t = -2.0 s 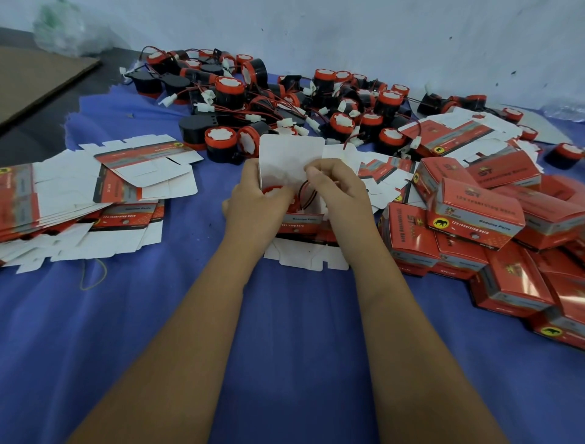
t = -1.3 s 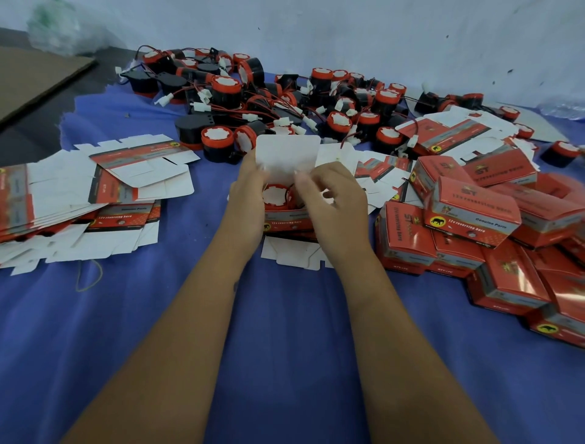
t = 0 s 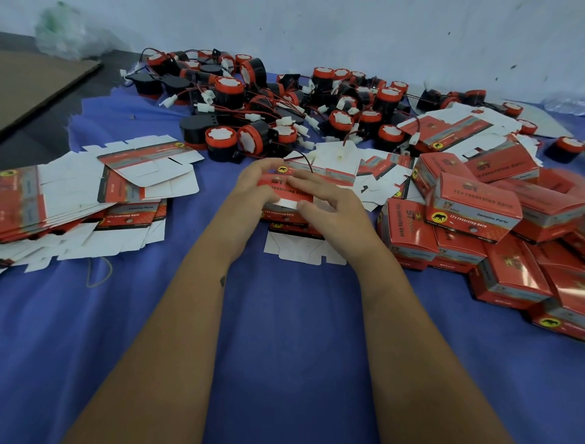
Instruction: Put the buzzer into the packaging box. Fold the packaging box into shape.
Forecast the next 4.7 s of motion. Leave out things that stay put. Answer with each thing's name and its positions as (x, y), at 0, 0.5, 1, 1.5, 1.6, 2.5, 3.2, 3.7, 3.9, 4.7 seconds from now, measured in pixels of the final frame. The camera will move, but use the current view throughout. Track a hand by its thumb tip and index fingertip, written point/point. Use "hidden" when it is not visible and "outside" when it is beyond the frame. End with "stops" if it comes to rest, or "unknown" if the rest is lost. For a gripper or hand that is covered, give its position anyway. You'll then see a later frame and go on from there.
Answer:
red and white packaging box: (287, 195) (295, 193) (294, 196) (293, 193) (293, 193) (290, 196) (312, 177) (435, 188) (428, 191) (443, 199)
red and white packaging box: (302, 237) (302, 237) (302, 237) (302, 237) (302, 237) (302, 237) (302, 237) (333, 232) (326, 228) (269, 180)
left hand: (274, 195)/(288, 161) (286, 196)/(292, 164) (278, 184)/(288, 171) (289, 204)/(290, 187) (286, 202)/(284, 180) (263, 206)/(277, 171) (269, 203)/(285, 174) (288, 221)/(303, 210) (292, 220)/(290, 199) (240, 183)/(239, 156)
right hand: (301, 203)/(288, 178) (307, 198)/(301, 170) (310, 185)/(310, 177) (314, 191)/(309, 195) (315, 188)/(307, 193) (302, 211)/(292, 173) (298, 184)/(309, 157) (423, 193)/(442, 184) (404, 188)/(408, 164) (299, 207)/(290, 198)

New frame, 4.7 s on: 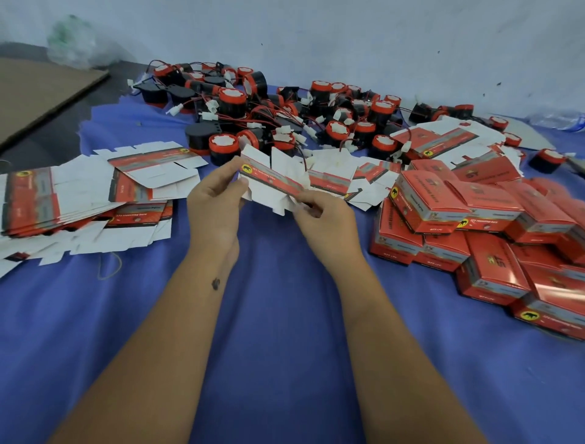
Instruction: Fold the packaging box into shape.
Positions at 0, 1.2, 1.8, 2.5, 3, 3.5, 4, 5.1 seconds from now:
red and white packaging box: (272, 179) (302, 181) (312, 194) (298, 201) (303, 199) (299, 205) (297, 190) (213, 153)
left hand: (242, 185)/(242, 161) (304, 178)/(284, 151) (291, 175)/(305, 152) (281, 187)/(296, 177) (289, 189)/(285, 156) (290, 197)/(289, 173) (289, 185)/(266, 163) (232, 163)/(207, 177)
right hand: (297, 209)/(289, 200) (311, 178)/(320, 155) (320, 179)/(316, 174) (296, 188)/(303, 174) (315, 197)/(310, 171) (310, 194)/(310, 180) (316, 186)/(331, 168) (292, 189)/(296, 201)

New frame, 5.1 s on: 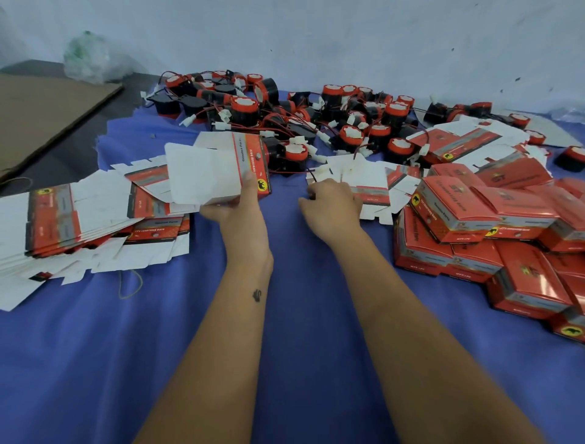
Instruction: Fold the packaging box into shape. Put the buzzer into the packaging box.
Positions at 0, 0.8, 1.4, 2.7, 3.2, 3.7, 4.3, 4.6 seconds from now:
red and white packaging box: (230, 167) (248, 160) (276, 160) (309, 200) (299, 202) (297, 200) (297, 205) (307, 208)
red and black buzzer: (271, 152) (296, 211) (318, 215) (300, 197) (289, 198) (289, 201) (287, 204) (294, 207)
left hand: (248, 175)/(223, 189) (258, 179)/(247, 179) (278, 177)/(264, 170) (309, 205)/(289, 176) (285, 195)/(281, 172) (295, 195)/(278, 168) (297, 200)/(272, 173) (304, 206)/(293, 173)
right hand: (309, 198)/(313, 210) (343, 196)/(329, 195) (302, 224)/(315, 197) (349, 191)/(344, 174) (325, 217)/(321, 177) (308, 214)/(309, 217) (317, 207)/(320, 226) (324, 195)/(324, 202)

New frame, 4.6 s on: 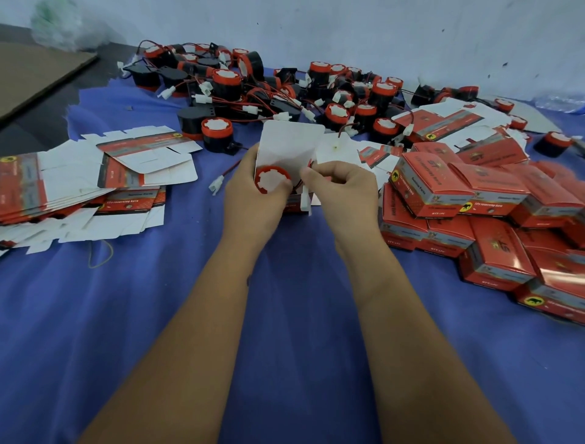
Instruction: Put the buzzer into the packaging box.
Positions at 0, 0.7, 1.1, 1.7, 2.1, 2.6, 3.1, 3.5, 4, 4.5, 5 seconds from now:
red and white packaging box: (286, 181) (294, 185) (291, 185) (290, 189) (289, 192) (288, 196) (295, 186) (295, 192) (294, 186) stops
red and black buzzer: (272, 180) (283, 186) (282, 186) (280, 186) (278, 186) hidden hidden hidden hidden hidden hidden
left hand: (284, 181)/(273, 146) (294, 185)/(288, 151) (286, 171)/(286, 156) (284, 179)/(283, 158) (257, 162)/(285, 157) (251, 182)/(266, 164) (281, 188)/(289, 163) (286, 185)/(297, 165) (284, 183)/(288, 166) (282, 193)/(277, 176) (280, 181)/(283, 178)
right hand: (303, 168)/(302, 174) (306, 183)/(309, 183) (303, 185)/(301, 189) (324, 166)/(321, 153) (309, 184)/(303, 172) (326, 199)/(305, 180) (299, 197)/(296, 169) (303, 187)/(299, 165) (305, 184)/(306, 179) (314, 194)/(311, 197) (291, 203)/(308, 178)

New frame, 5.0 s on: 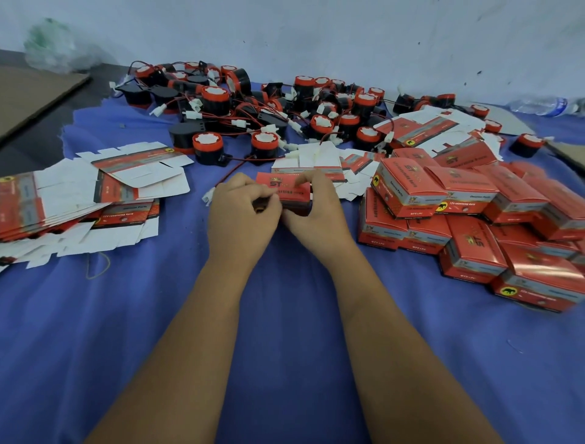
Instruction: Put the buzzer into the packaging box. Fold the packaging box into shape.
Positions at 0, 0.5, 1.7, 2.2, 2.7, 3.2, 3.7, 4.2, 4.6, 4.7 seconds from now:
red and white packaging box: (284, 191) (351, 252) (415, 259) stops
red and white packaging box: (309, 166) (309, 166) (271, 189) (264, 186) (298, 177) (275, 179) (281, 183) (285, 184) (283, 192) (283, 192)
left hand: (268, 190)/(271, 187) (324, 205)/(337, 212) (253, 198)/(249, 182) (228, 181)/(229, 157) (303, 191)/(273, 139) (260, 152)/(264, 158) (254, 154)/(275, 149) (260, 169)/(270, 144) (259, 175)/(277, 173) (261, 176)/(277, 176)
right hand: (280, 210)/(294, 186) (358, 259)/(368, 230) (263, 204)/(272, 188) (262, 220)/(271, 191) (333, 168)/(319, 191) (304, 159)/(306, 136) (293, 176)/(289, 159) (322, 160)/(294, 149) (299, 186)/(293, 174) (302, 185)/(292, 177)

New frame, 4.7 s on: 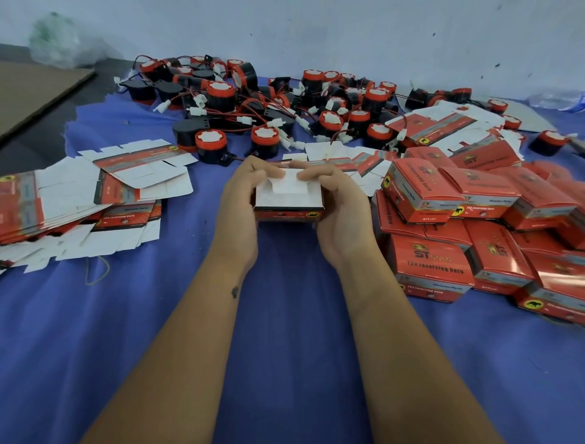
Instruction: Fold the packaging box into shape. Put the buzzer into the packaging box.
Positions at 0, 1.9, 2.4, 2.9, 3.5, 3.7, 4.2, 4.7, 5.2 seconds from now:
red and white packaging box: (290, 194) hidden (198, 145) (214, 149) (262, 169) (265, 172) (267, 181) (279, 197) (279, 194)
red and black buzzer: (265, 141) (261, 142) (258, 183) (296, 162) (276, 167) (279, 167) (260, 189) (268, 198) (266, 195)
right hand: (310, 187)/(299, 179) (253, 188)/(243, 184) (243, 199)/(254, 160) (269, 173)/(307, 137) (275, 190)/(276, 138) (271, 191)/(285, 142) (285, 175)/(280, 176) (304, 162)/(306, 143) (296, 160)/(277, 158)

